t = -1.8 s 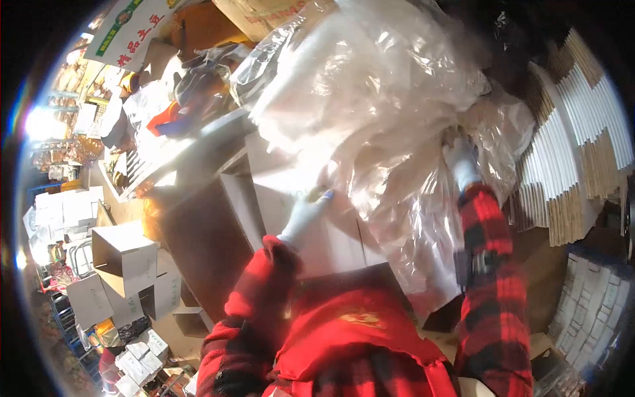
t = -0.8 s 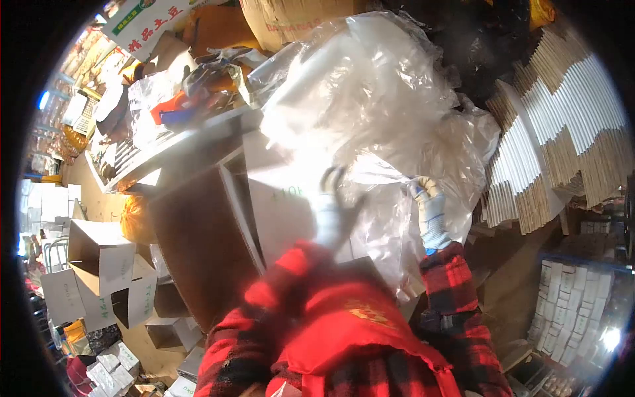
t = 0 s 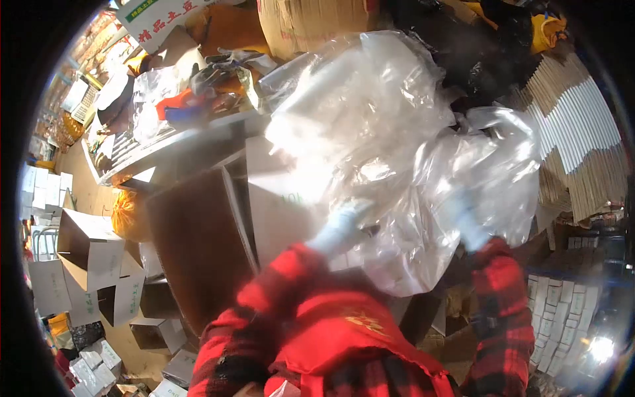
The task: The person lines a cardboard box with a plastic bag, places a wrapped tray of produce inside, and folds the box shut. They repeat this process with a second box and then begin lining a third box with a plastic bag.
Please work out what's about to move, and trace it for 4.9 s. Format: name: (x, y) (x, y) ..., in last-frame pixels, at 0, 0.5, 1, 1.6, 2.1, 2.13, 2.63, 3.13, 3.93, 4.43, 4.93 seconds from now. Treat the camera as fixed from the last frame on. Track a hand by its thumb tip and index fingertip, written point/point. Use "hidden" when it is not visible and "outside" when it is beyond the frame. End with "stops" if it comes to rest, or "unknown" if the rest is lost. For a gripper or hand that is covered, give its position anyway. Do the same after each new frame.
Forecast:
clear plastic bag: (437, 203) (361, 288) (302, 307) (253, 326) (248, 321) (253, 318) (261, 294) (157, 265) (219, 267) (208, 212) (206, 233)
left hand: (369, 229)/(369, 204) (241, 255)/(270, 194) (260, 265)/(265, 266) (240, 304)/(243, 292) (235, 285)/(241, 276) (244, 287)/(246, 280) (225, 253)/(222, 231) (87, 232)/(92, 233) (148, 249)/(150, 245) (160, 212)/(164, 213) (162, 265)/(163, 267)
right hand: (456, 203)/(457, 201) (314, 283)/(309, 268) (307, 297)/(314, 274) (261, 308)/(264, 306) (248, 303)/(262, 308) (255, 299)/(269, 302) (302, 292)/(305, 289) (360, 261)/(348, 256) (299, 206)/(299, 205) (249, 172)/(259, 175) (287, 244)/(293, 243)

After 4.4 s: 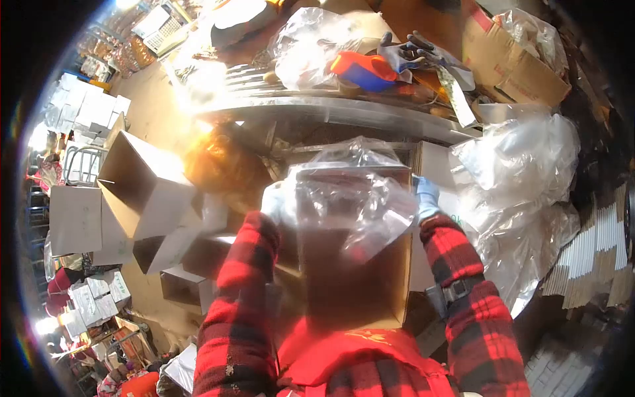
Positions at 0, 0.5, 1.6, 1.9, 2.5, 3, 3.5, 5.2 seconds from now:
clear plastic bag: (352, 198) (335, 218) (356, 209) (356, 203) (367, 209) (363, 218) (341, 209) outside
open white cardboard box: (352, 248) (352, 248) (350, 219) (347, 214) (363, 221) (355, 225) (334, 225) outside
left hand: (288, 178)/(291, 181) (267, 239)/(265, 241) (287, 278)/(286, 259) (294, 281)/(300, 253) (312, 266)/(314, 252) (313, 274)/(312, 264) (268, 248)/(269, 238) outside
right hand: (410, 173)/(413, 179) (412, 253)/(414, 253) (382, 296)/(382, 291) (392, 297)/(393, 287) (402, 281)/(398, 277) (396, 267)/(403, 265) (415, 237)/(418, 227) (187, 373)/(176, 370)

